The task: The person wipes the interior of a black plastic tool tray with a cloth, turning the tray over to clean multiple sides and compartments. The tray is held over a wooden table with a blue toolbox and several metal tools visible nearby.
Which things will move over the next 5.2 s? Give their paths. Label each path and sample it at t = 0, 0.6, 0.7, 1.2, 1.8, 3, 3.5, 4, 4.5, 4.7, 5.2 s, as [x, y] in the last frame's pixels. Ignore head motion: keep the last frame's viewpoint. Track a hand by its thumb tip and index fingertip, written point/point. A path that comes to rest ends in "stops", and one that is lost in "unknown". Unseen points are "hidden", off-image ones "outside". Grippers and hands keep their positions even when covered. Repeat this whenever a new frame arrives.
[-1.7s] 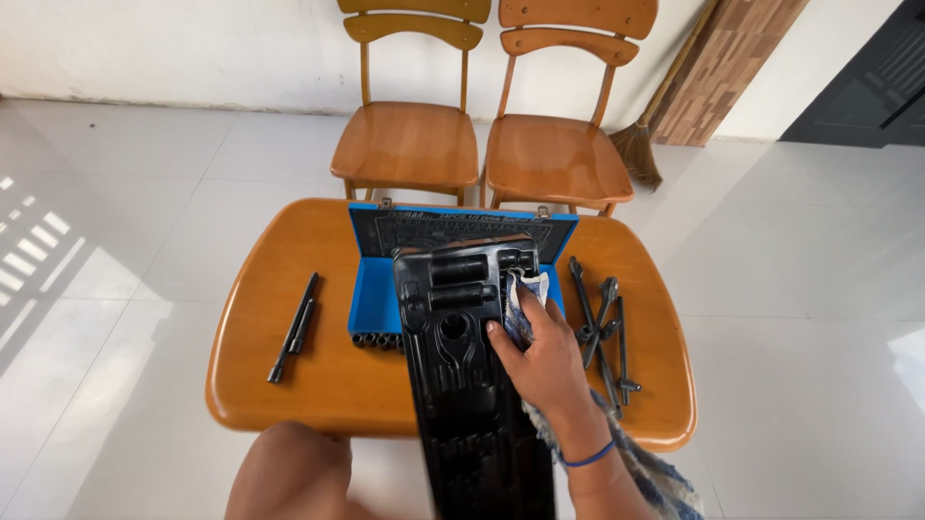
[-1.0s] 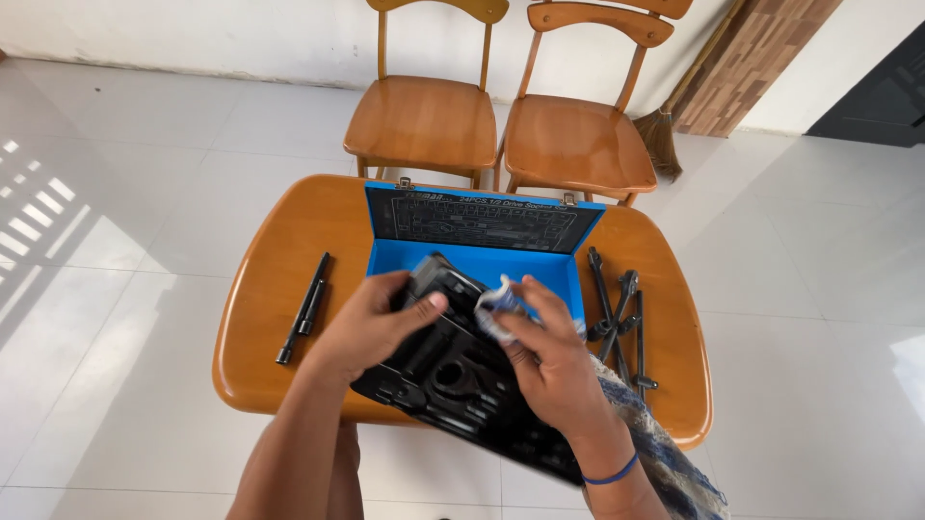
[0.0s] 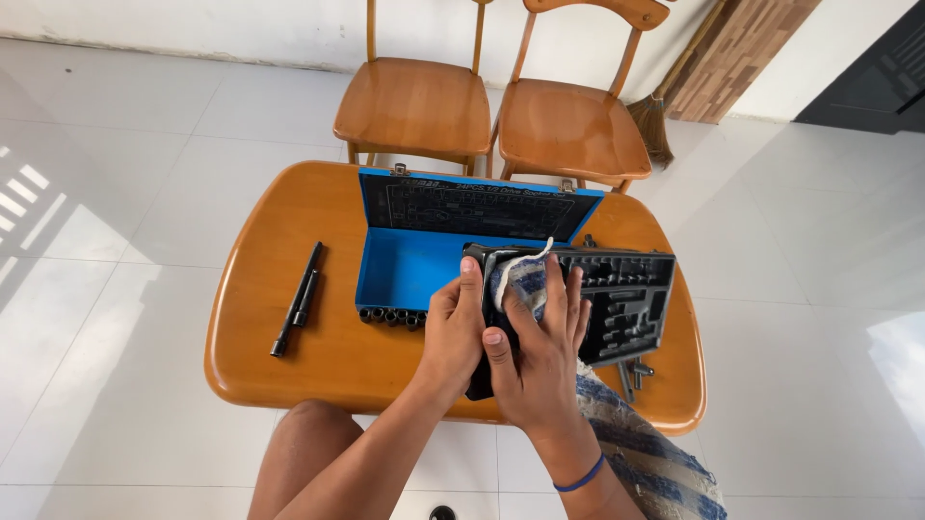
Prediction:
black plastic tool tray: [569, 315] [564, 303] [565, 312] [575, 319] [574, 296] [567, 312] [547, 305] [554, 308] stops
blue and white striped cloth: [596, 397] [583, 392] [586, 396] [585, 399] [597, 413] [583, 418] [586, 372] [562, 409] [564, 422] [567, 415] [563, 412]
left hand: [471, 261]/[464, 316] [459, 254]/[453, 311] [468, 260]/[465, 316] [471, 264]/[480, 318] [426, 245]/[442, 300] [465, 269]/[486, 315] [438, 260]/[474, 305] [450, 258]/[491, 301] [465, 265]/[495, 317] [467, 267]/[494, 323] [459, 263]/[478, 322]
right hand: [492, 333]/[497, 291] [485, 331]/[492, 286] [490, 330]/[498, 287] [495, 327]/[507, 276] [498, 321]/[505, 297] [502, 320]/[514, 303] [655, 290]/[631, 276] [514, 324]/[528, 283] [533, 318]/[524, 293] [536, 308]/[525, 288] [553, 304]/[544, 285]

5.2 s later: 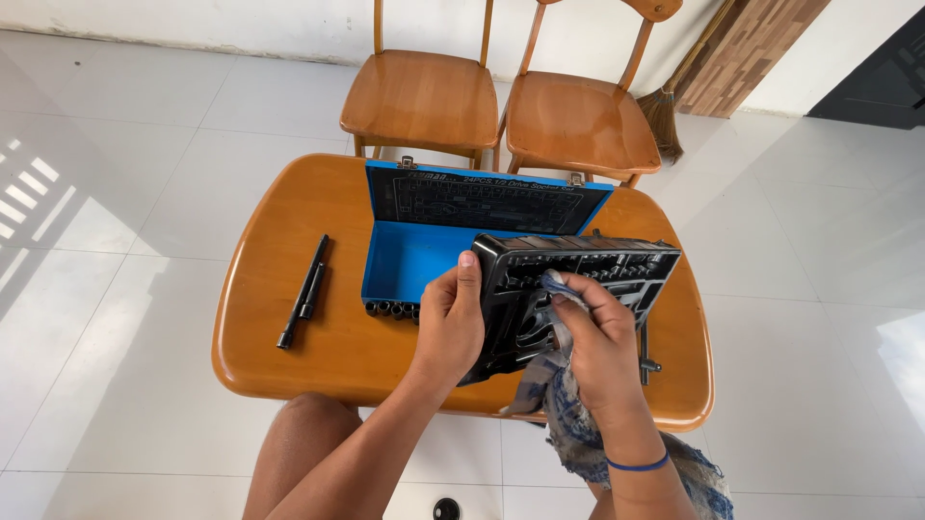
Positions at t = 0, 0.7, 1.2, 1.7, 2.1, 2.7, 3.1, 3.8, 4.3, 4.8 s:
black plastic tool tray: [564, 300] [561, 299] [547, 299] [544, 294] [542, 296] [546, 295] stops
blue and white striped cloth: [569, 404] [581, 423] [570, 422] [571, 414] [569, 413] [575, 416] [569, 408] [574, 421] stops
left hand: [465, 254]/[484, 314] [469, 253]/[487, 311] [496, 256]/[487, 294] [513, 287]/[495, 276] [512, 286]/[496, 275] [509, 289]/[497, 274] stops
right hand: [560, 296]/[551, 277] [561, 304]/[549, 279] [541, 307]/[538, 279] [544, 307]/[540, 275] [537, 304]/[537, 270] [557, 308]/[554, 273] [554, 297]/[557, 264] [559, 301]/[557, 261] [563, 302]/[557, 263] [549, 296]/[546, 258]

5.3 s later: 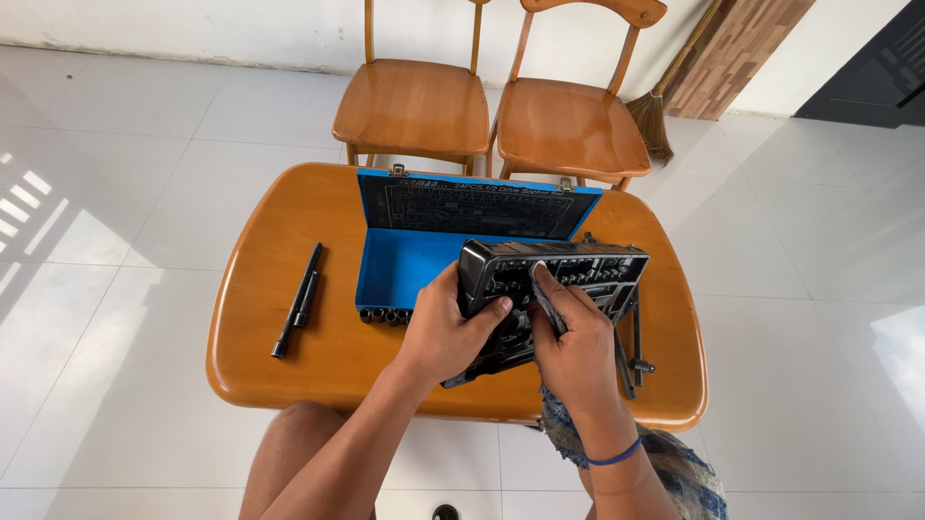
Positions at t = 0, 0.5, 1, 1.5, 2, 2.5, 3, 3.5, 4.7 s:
black plastic tool tray: [541, 303] [546, 304] [549, 303] [557, 301] [556, 301] [557, 304] [554, 304] [547, 314] [488, 314]
blue and white striped cloth: [564, 423] [564, 426] [564, 428] [563, 430] [576, 425] [589, 425] [582, 421] [573, 424] [562, 422]
left hand: [508, 300]/[496, 277] [511, 300]/[497, 278] [515, 304]/[500, 285] [516, 313]/[501, 296] [519, 320]/[504, 290] [516, 319]/[504, 289] [515, 314]/[501, 288] [507, 321]/[491, 291] [434, 303]/[423, 280]
right hand: [539, 301]/[536, 265] [534, 306]/[531, 271] [529, 314]/[525, 279] [526, 317]/[513, 285] [546, 316]/[547, 279] [556, 330]/[546, 281] [537, 326]/[546, 274] [519, 342]/[509, 282] [514, 327]/[525, 284]

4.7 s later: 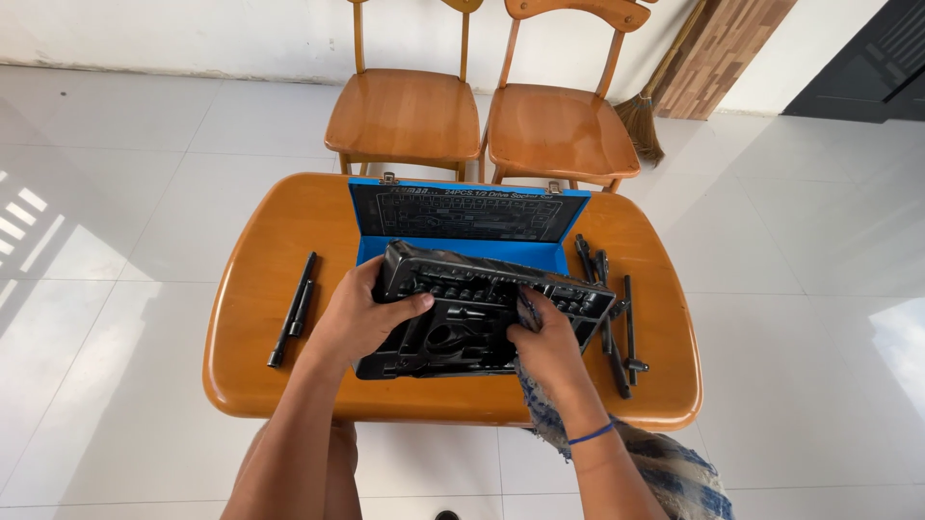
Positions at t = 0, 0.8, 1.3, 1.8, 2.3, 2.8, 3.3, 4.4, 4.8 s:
black plastic tool tray: [480, 318] [466, 357] [464, 388] [471, 348] [516, 320] [497, 329] [508, 332] [493, 273] [508, 265]
blue and white striped cloth: [556, 423] [600, 433] [600, 452] [589, 456] [576, 438] [559, 441] [558, 432] [585, 443] [577, 445]
left hand: [426, 308]/[415, 285] [403, 323]/[383, 307] [378, 360]/[381, 364] [455, 363]/[447, 325] [495, 281]/[467, 299] [472, 272]/[478, 309] [478, 275]/[471, 307] [427, 252]/[457, 267] [441, 259]/[448, 275]
right hand: [506, 330]/[517, 287] [489, 352]/[485, 311] [448, 384]/[430, 345] [447, 387]/[427, 344] [523, 342]/[512, 286] [497, 346]/[506, 273] [513, 351]/[509, 283] [467, 384]/[452, 311] [471, 378]/[462, 314]

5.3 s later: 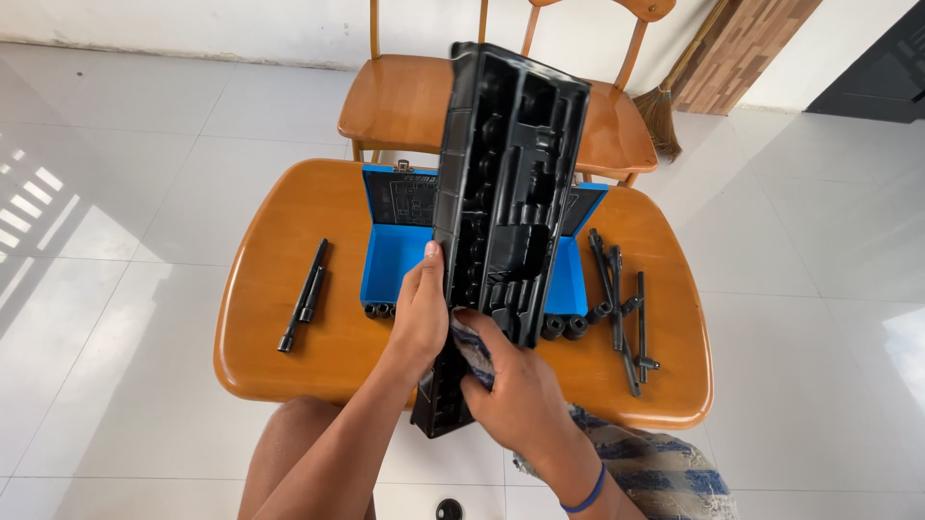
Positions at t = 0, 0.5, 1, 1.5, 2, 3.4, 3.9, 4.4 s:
black plastic tool tray: [499, 243] [491, 251] [501, 265] [507, 249] [530, 302] [514, 294] [513, 298] [504, 295]
blue and white striped cloth: [596, 441] [606, 448] [610, 441] [600, 445] [581, 455] [588, 463] stops
left hand: [428, 241]/[442, 280] [428, 244]/[423, 294] [441, 242]/[437, 278] [471, 251]/[466, 291] [511, 284]/[516, 325] [506, 275]/[503, 316] [500, 275]/[496, 322] [496, 270]/[490, 318]
right hand: [469, 374]/[457, 316] [479, 372]/[467, 315] [499, 347]/[478, 298] [484, 362]/[496, 289] [509, 357]/[505, 301] [496, 368]/[481, 324] [492, 379]/[473, 334] [492, 379]/[469, 333]

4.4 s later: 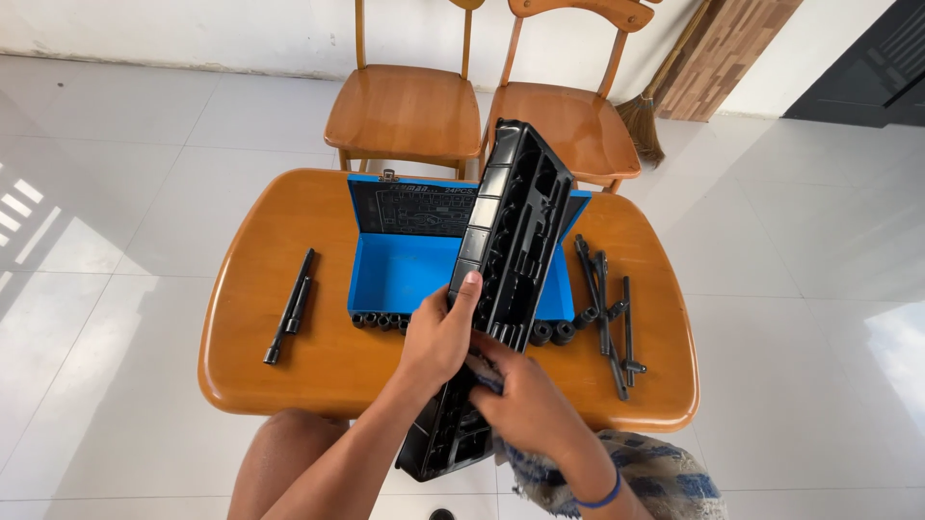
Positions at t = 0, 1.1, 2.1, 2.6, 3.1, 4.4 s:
black plastic tool tray: [488, 300] [502, 321] [522, 352] [521, 350] [530, 337] [470, 221]
blue and white striped cloth: [571, 465] [571, 462] [606, 463] [607, 468] [580, 426] [547, 424]
left hand: [479, 276]/[474, 323] [485, 280]/[496, 323] [500, 289]/[496, 321] [499, 290]/[493, 312] [521, 310]/[515, 313] [479, 300]/[476, 281]
right hand: [476, 385]/[454, 339] [489, 383]/[473, 329] [498, 401]/[484, 355] [498, 404]/[481, 358] [559, 332]/[570, 273] [565, 314]/[536, 312]

